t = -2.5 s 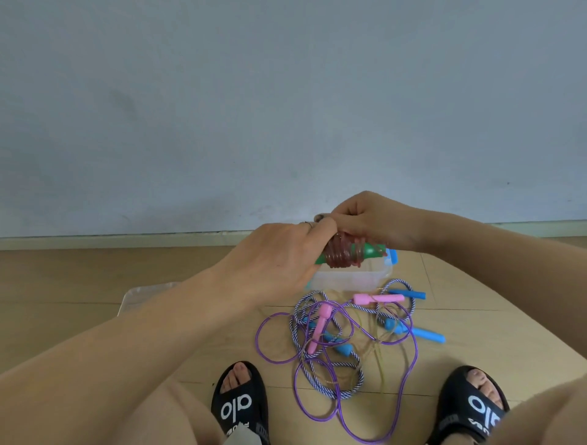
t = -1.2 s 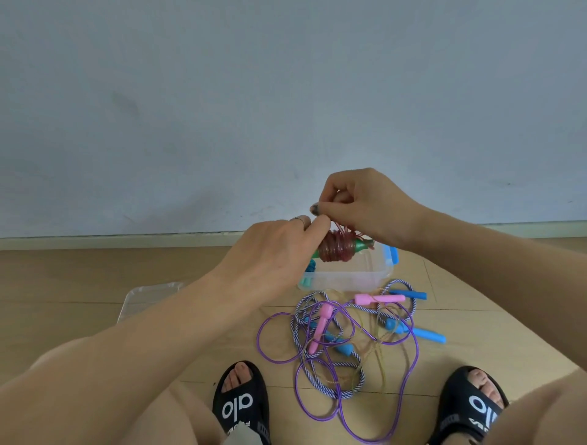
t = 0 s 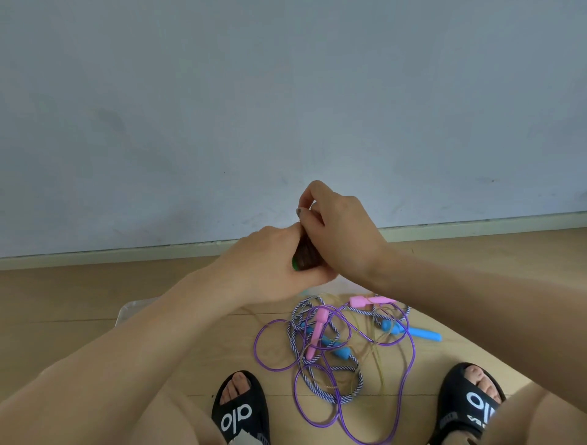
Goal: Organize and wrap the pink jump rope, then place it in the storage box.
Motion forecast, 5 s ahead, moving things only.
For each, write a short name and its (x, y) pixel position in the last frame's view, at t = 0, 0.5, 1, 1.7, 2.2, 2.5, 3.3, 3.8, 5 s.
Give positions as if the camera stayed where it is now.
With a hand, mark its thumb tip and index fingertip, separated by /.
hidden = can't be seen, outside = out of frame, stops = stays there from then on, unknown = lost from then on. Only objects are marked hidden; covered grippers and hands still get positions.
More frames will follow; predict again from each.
pink jump rope with green handles: (306, 254) (297, 234) (293, 241) (290, 220) (290, 222) (292, 226) (289, 239) (292, 239) (303, 232)
left hand: (336, 267)/(312, 251) (322, 247)/(304, 242) (302, 257)/(305, 243) (316, 230)/(298, 228) (317, 233)/(296, 223) (315, 237)/(297, 221) (317, 256)/(307, 238) (318, 256)/(308, 234) (317, 248)/(300, 227)
right hand: (307, 206)/(303, 207) (309, 196)/(312, 197) (292, 255)/(291, 242) (327, 208)/(325, 210) (326, 211)/(320, 208) (326, 220)/(323, 219) (320, 231)/(326, 226) (327, 229)/(329, 227) (323, 222)/(319, 215)

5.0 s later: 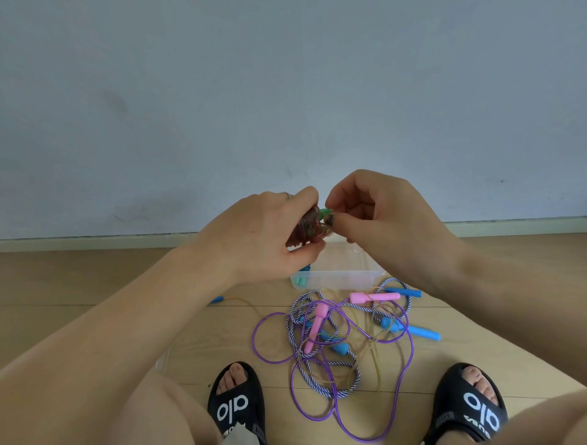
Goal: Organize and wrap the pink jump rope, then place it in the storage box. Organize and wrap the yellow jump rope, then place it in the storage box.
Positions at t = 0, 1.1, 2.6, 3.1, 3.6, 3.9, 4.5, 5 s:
pink jump rope with green handles: (310, 226) (301, 219) (328, 230) (321, 259) (317, 268) stops
yellow jump rope with blue handles: (370, 340) (370, 340) (370, 340) (370, 340) (370, 340) (370, 340) (370, 340) (357, 331)
left hand: (324, 243)/(306, 220) (332, 227)/(299, 212) (300, 236)/(289, 226) (281, 261)/(282, 258) (286, 260)/(281, 262) (292, 254)/(281, 259) (314, 332)/(320, 330) (336, 333)/(339, 316)
right hand: (331, 216)/(328, 208) (326, 210)/(310, 206) (320, 223)/(327, 225) (319, 257)/(325, 256) (320, 264)/(320, 264) (328, 247)/(332, 246) (364, 348)/(341, 318) (352, 317)/(350, 316)

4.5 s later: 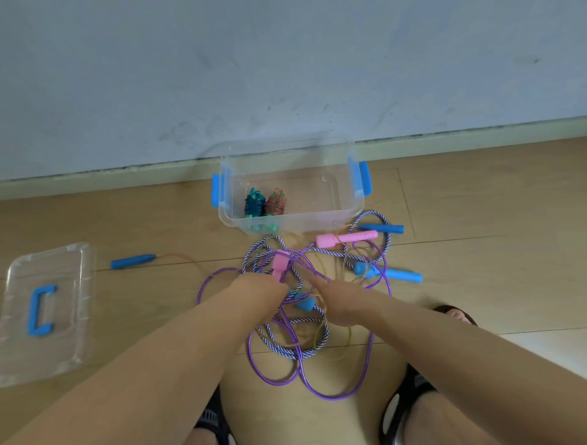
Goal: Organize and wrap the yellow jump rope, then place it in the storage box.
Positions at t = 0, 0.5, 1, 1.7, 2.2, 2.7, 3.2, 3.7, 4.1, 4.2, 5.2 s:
yellow jump rope with blue handles: (338, 272) (325, 290) (281, 206) (303, 123) (310, 154) (300, 163) (310, 153) (304, 183) (247, 103) (246, 103) (268, 112)
left hand: (269, 298)/(278, 291) (295, 302)/(299, 275) (239, 117)/(229, 172) unknown
right hand: (333, 307)/(305, 271) (316, 278)/(314, 277) (275, 142)/(282, 141) (222, 67)/(271, 95) (211, 9)/(255, 41) outside/(214, 47) (249, 6)/(269, 86) outside/(184, 77) (190, 76)/(235, 157) (206, 81)/(248, 160) (325, 83)/(351, 142)

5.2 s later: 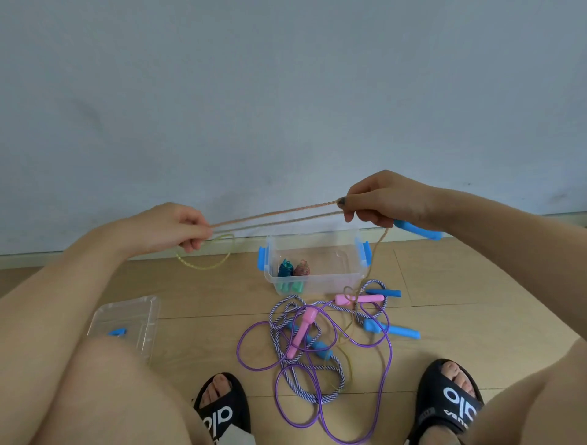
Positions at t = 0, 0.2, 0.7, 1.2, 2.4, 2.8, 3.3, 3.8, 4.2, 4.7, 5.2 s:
yellow jump rope with blue handles: (316, 211) (333, 222) (320, 228) (311, 219) (314, 213) (318, 218) (321, 224) (324, 224) (325, 218) (320, 221) (319, 220)
left hand: (213, 233)/(207, 243) (252, 244)/(258, 231) (299, 214)/(300, 223) (277, 211)/(275, 222) (266, 198)/(265, 203) (287, 195)/(285, 221) (292, 212)/(294, 215) (279, 209)/(294, 206) (236, 219)/(233, 230) (295, 209)/(294, 225) (292, 215)/(305, 220)
right hand: (341, 204)/(351, 223) (320, 211)/(328, 230) (306, 207)/(320, 227) (304, 211)/(309, 231) (311, 204)/(312, 225) (312, 204)/(308, 223) (312, 219)/(311, 237) (313, 214)/(311, 234) (331, 212)/(330, 232) (310, 211)/(309, 230) (310, 210)/(311, 229)

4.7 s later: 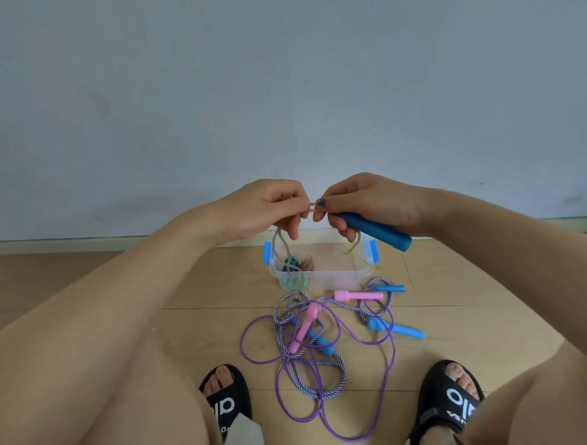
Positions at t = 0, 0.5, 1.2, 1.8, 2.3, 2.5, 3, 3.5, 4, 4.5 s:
yellow jump rope with blue handles: (330, 216) (329, 215) (328, 216) (333, 213) (348, 219) (349, 216) (355, 220) (329, 229) (315, 215) (315, 213)
left hand: (305, 203)/(304, 219) (302, 209)/(315, 215) (305, 200)/(306, 220) (303, 196)/(307, 217) (301, 191)/(308, 183) (305, 194)/(308, 207) (282, 190)/(281, 203) (347, 202)/(345, 224) (317, 241)/(303, 239) (313, 228)/(298, 222)
right hand: (321, 205)/(319, 225) (320, 204)/(320, 224) (319, 202)/(316, 223) (321, 199)/(319, 220) (325, 197)/(316, 213) (326, 194)/(317, 211) (330, 204)/(322, 220) (331, 183)/(324, 189) (347, 159)/(347, 179) (316, 182)/(345, 204)

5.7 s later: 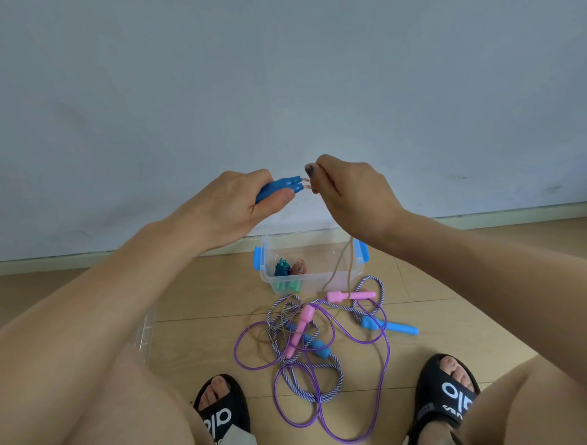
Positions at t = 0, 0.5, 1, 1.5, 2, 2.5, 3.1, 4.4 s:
yellow jump rope with blue handles: (289, 186) (286, 197) (297, 231) (324, 261) (315, 222) (310, 226) (302, 229) (283, 199)
left hand: (288, 190)/(259, 205) (283, 197)/(271, 221) (300, 236)/(274, 224) (334, 270)/(303, 256) (331, 230)/(311, 237) (316, 234)/(290, 229) (299, 239)/(274, 229) (284, 206)/(254, 211)
right hand: (313, 165)/(322, 187) (315, 238)/(308, 236) (294, 236)/(327, 248) (307, 218)/(330, 225) (292, 197)/(310, 212) (314, 216)/(319, 226) (317, 220)/(320, 238) (317, 193)/(304, 196)

